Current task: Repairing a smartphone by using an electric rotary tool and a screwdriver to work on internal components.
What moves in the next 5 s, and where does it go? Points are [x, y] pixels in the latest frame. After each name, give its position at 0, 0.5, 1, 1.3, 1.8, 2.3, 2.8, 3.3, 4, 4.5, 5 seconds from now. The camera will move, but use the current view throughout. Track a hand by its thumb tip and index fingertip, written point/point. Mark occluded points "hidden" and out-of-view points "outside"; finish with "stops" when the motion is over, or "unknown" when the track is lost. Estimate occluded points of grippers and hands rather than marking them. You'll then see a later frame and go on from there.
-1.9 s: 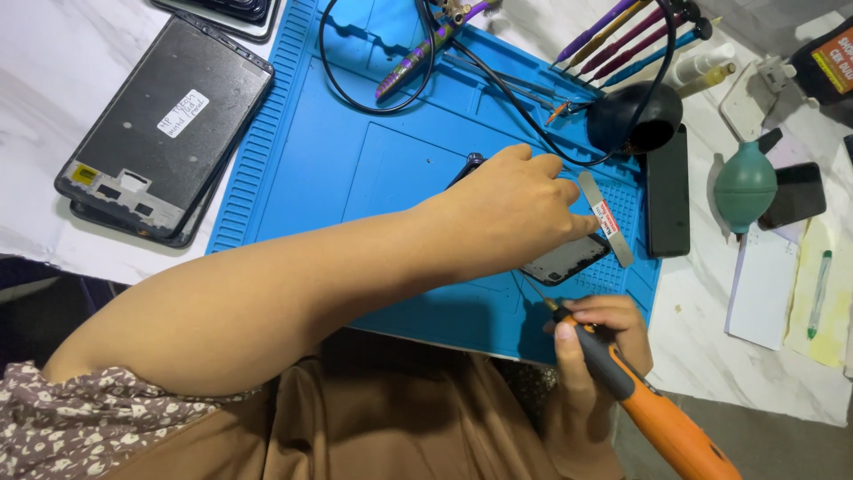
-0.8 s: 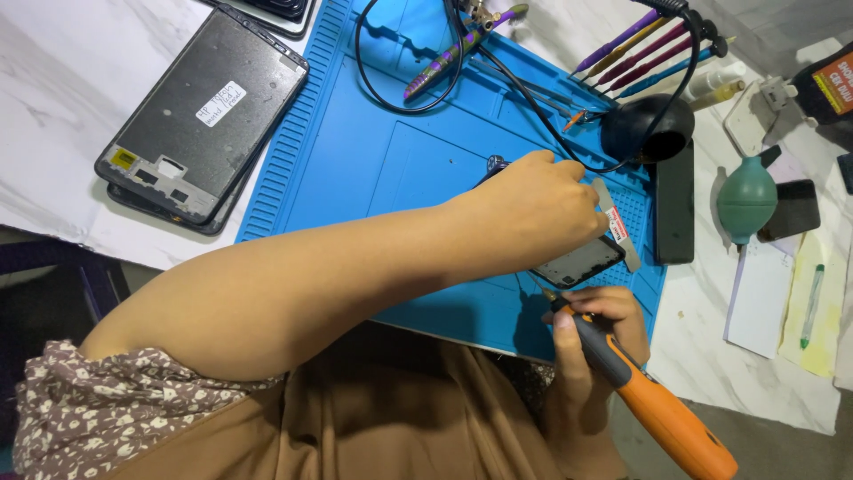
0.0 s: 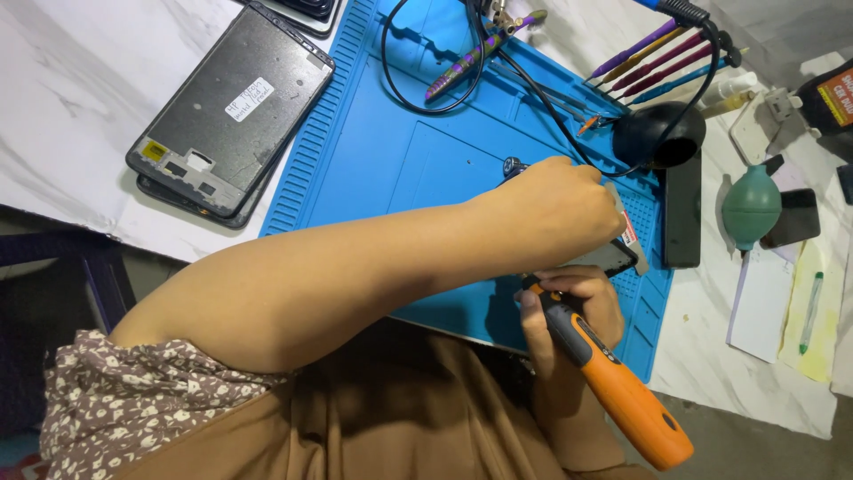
orange and gray electric rotary tool: [602, 372] [623, 375] [611, 372] [585, 367] [584, 368] [647, 400] [692, 419] [776, 462] [703, 421] [686, 399] [708, 386]
black phone frame with gray metal plate: [593, 253] [594, 252] [591, 252] [589, 253] [585, 255] [575, 256] [573, 253] [628, 245] [696, 200] [655, 182] [659, 187]
left hand: [575, 226]/[583, 226] [577, 225]/[579, 228] [569, 223]/[571, 238] [562, 215]/[558, 235] [554, 214]/[556, 234] [547, 213]/[583, 217] [566, 220]/[566, 225] [608, 228]/[647, 203] [657, 200]/[718, 172] [606, 206]/[667, 152] [608, 207]/[668, 159]
right hand: [523, 293]/[545, 290] [535, 294]/[552, 293] [528, 293]/[544, 292] [508, 285]/[525, 281] [508, 287]/[525, 283] [564, 318]/[576, 317] [606, 334]/[618, 337] [718, 367]/[732, 371] [661, 329]/[680, 334] [644, 306]/[655, 309] [668, 285]/[685, 289]

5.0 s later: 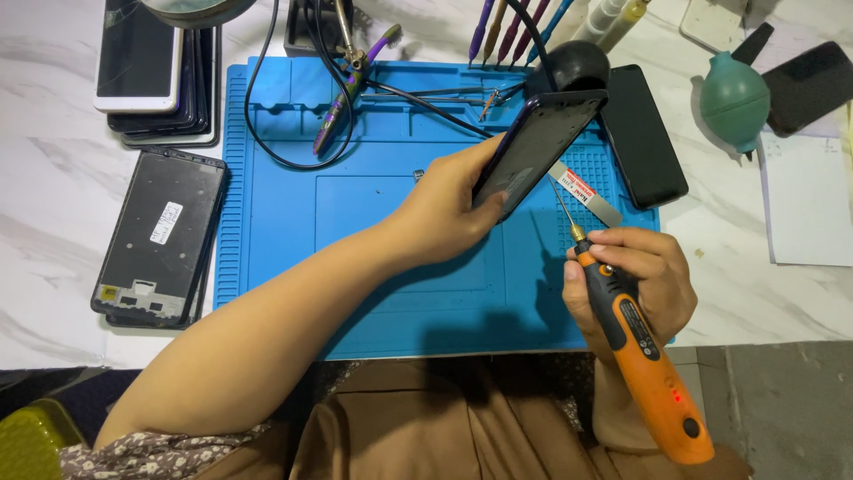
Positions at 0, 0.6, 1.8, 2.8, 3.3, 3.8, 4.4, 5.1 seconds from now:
orange and gray electric rotary tool: [640, 351] [626, 349] [620, 362] [702, 409] [622, 433] [609, 424] [610, 420] [651, 389]
black phone frame with gray metal plate: [537, 153] [537, 152] [547, 163] [517, 191] [496, 212] [503, 217] [500, 214] [542, 192]
left hand: [500, 191]/[529, 124] [502, 194]/[532, 128] [507, 199]/[544, 138] [501, 165]/[514, 166] [482, 142]/[513, 164] [491, 150]/[511, 178] [487, 148]/[513, 171] [529, 188]/[534, 187]
right hand: [566, 254]/[592, 251] [553, 252]/[578, 252] [560, 260]/[576, 261] [657, 316]/[678, 312] [580, 344]/[606, 348] [562, 333]/[589, 340] [568, 326]/[597, 337] [577, 289]/[604, 284]

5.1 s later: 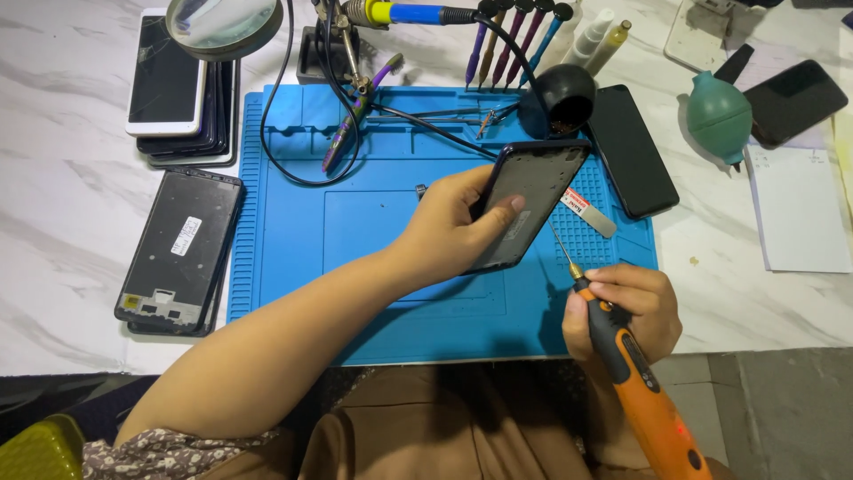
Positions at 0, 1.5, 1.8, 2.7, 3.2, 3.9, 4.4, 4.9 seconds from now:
orange and gray electric rotary tool: [640, 387] [599, 400] [606, 398] [604, 403] [612, 400] [646, 378] [640, 378] [615, 391]
right hand: [566, 292]/[593, 289] [541, 309]/[554, 311] [541, 307]/[555, 310] [534, 312]/[550, 320] [537, 310]/[551, 319] [550, 298]/[563, 302] [545, 301]/[558, 307] [530, 308]/[549, 317]

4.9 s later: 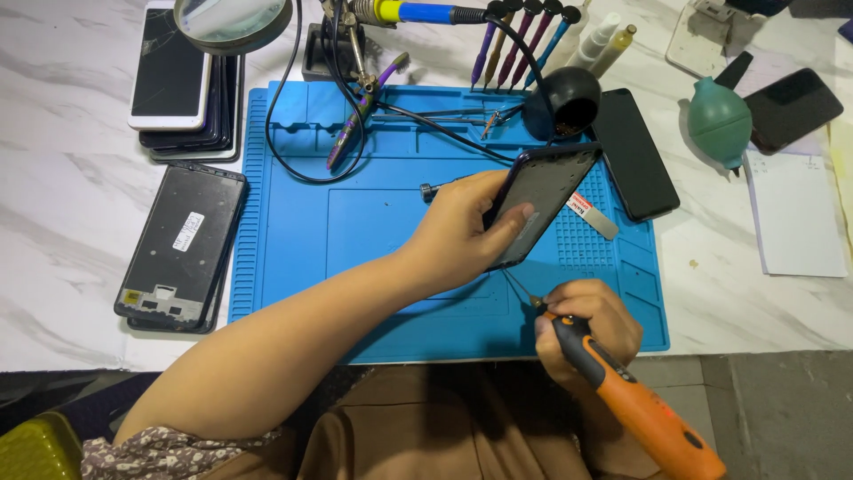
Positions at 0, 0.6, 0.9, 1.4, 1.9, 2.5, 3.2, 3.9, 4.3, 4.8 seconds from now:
orange and gray electric rotary tool: [622, 389] [585, 395] [581, 391] [567, 390] [569, 395] [595, 378] [625, 390] [698, 329] [693, 319] [688, 322]
black phone frame with gray metal plate: [538, 207] [515, 193] [514, 195] [515, 197] [517, 198] [519, 196] [502, 190] [474, 202] [456, 191] [468, 203]
left hand: [520, 206]/[527, 194] [509, 187]/[517, 180] [511, 190]/[519, 187] [509, 192]/[518, 189] [510, 192]/[520, 189] [513, 192]/[524, 187] [496, 167]/[501, 141] [465, 172]/[472, 139] [423, 159]/[459, 116] [420, 178]/[461, 131]
right hand: [538, 307]/[556, 316] [518, 313]/[530, 318] [506, 310]/[521, 314] [484, 312]/[500, 312] [488, 313]/[507, 316] [504, 301]/[524, 308] [545, 299]/[565, 299] [613, 280]/[618, 277] [612, 274]/[617, 274] [612, 275]/[622, 281]

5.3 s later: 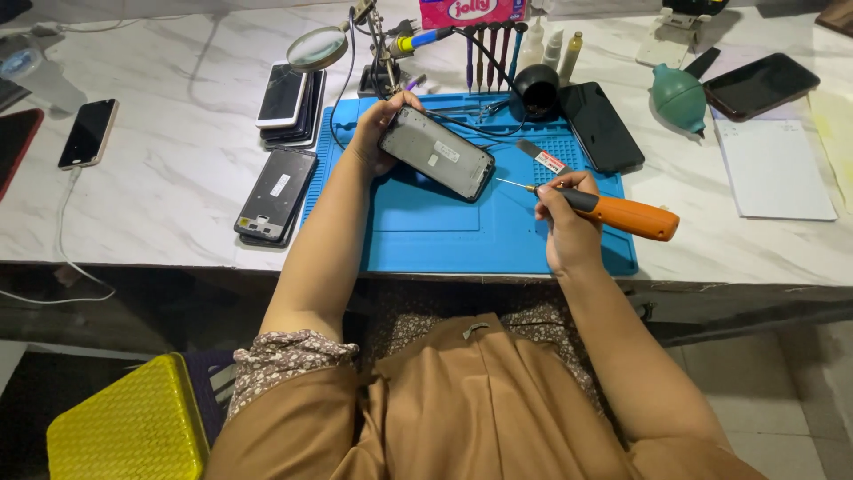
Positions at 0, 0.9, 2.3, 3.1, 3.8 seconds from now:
orange and gray electric rotary tool: [602, 211] [601, 87] [577, 94] [579, 90] [559, 107]
black phone frame with gray metal plate: [436, 152] [431, 125] [437, 176] [444, 172] [449, 170]
left hand: [398, 107]/[418, 107] [404, 108]/[415, 100] [427, 146]/[443, 132] [436, 142]/[451, 120] [442, 149]/[459, 116]
right hand: [539, 186]/[554, 188] [542, 84]/[548, 91] [518, 111]/[527, 113] [512, 100]/[522, 106] [495, 99]/[505, 101]

